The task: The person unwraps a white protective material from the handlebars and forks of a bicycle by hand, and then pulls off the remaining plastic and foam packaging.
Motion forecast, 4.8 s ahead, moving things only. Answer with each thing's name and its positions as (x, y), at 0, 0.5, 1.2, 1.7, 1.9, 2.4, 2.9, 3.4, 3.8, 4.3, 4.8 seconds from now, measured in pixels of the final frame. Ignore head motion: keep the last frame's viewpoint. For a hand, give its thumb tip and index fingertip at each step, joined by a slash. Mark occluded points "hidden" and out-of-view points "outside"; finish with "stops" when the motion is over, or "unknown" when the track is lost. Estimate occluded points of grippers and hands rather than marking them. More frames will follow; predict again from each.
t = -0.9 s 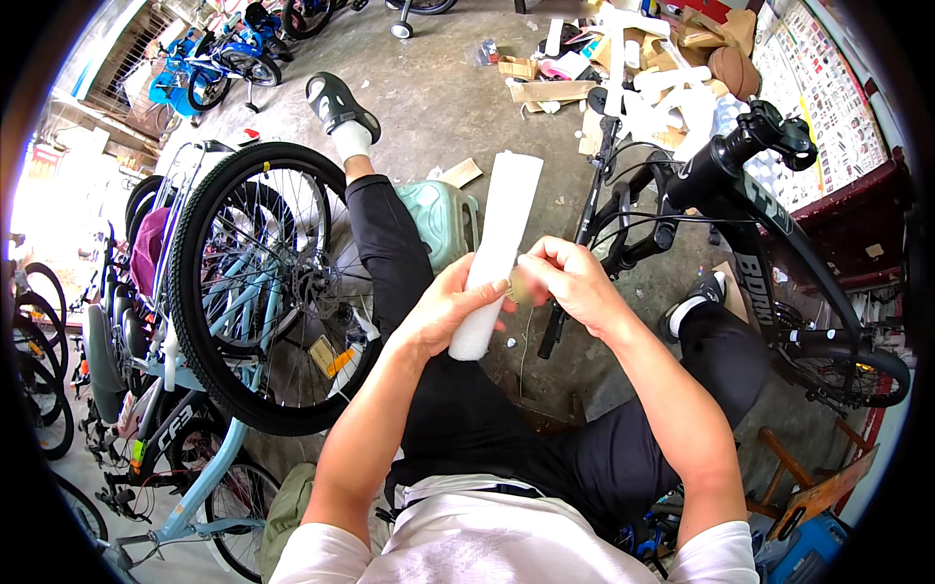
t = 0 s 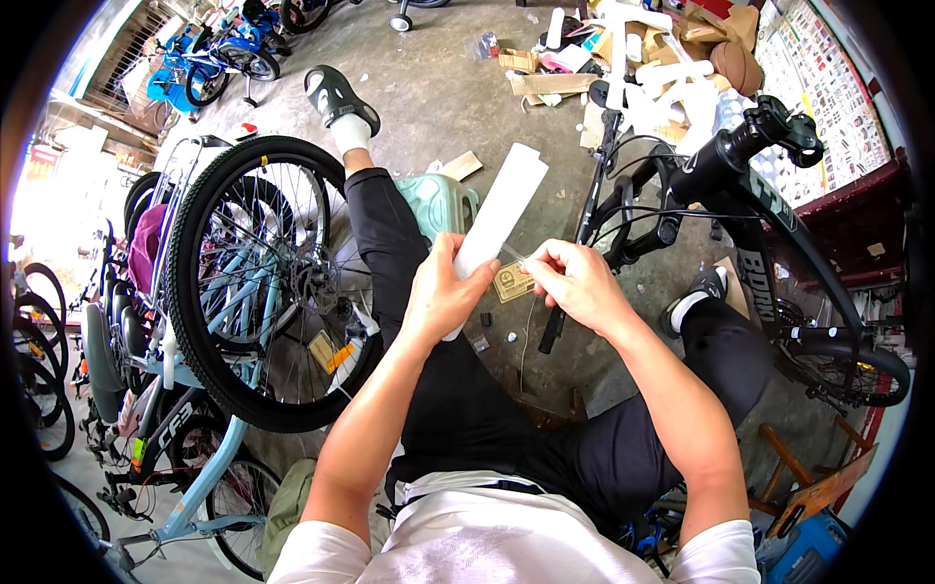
white foam wrapping roll: (489, 234) (514, 255) (516, 251) (503, 251) (503, 251) (496, 251) (479, 251) (511, 272) (524, 297) (521, 318) (512, 317)
left hand: (491, 262)/(468, 248) (509, 272)/(497, 252) (516, 279)/(492, 244) (504, 267)/(499, 266) (500, 265)/(502, 267) (488, 254)/(502, 261) (449, 241)/(498, 260) (490, 254)/(512, 280) (523, 301)/(511, 289) (524, 331)/(519, 309) (516, 333)/(527, 304)
right hand: (530, 266)/(532, 275) (531, 251)/(527, 266) (536, 260)/(540, 268) (540, 262)/(539, 260) (542, 256)/(542, 255) (547, 251)/(548, 241) (570, 266)/(556, 249) (584, 278)/(567, 262) (573, 301)/(564, 290) (561, 319)/(565, 304) (551, 330)/(549, 297)

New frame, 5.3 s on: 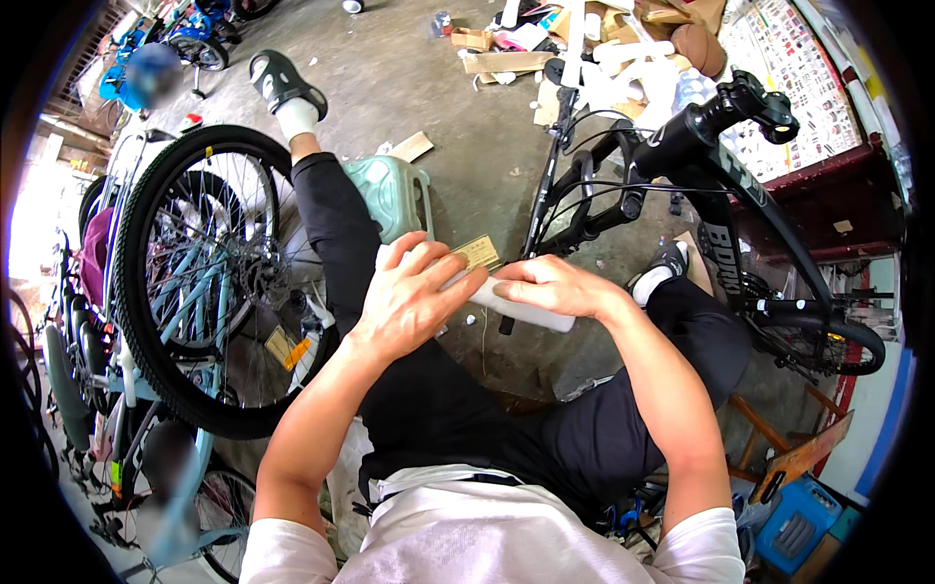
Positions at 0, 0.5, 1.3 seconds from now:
white foam wrapping roll: (486, 291) (487, 201) hidden
left hand: (461, 303)/(482, 274) (414, 205)/(390, 172) (443, 215)/(436, 207)
right hand: (501, 295)/(494, 286) (481, 220)/(480, 215) (528, 305)/(531, 294)

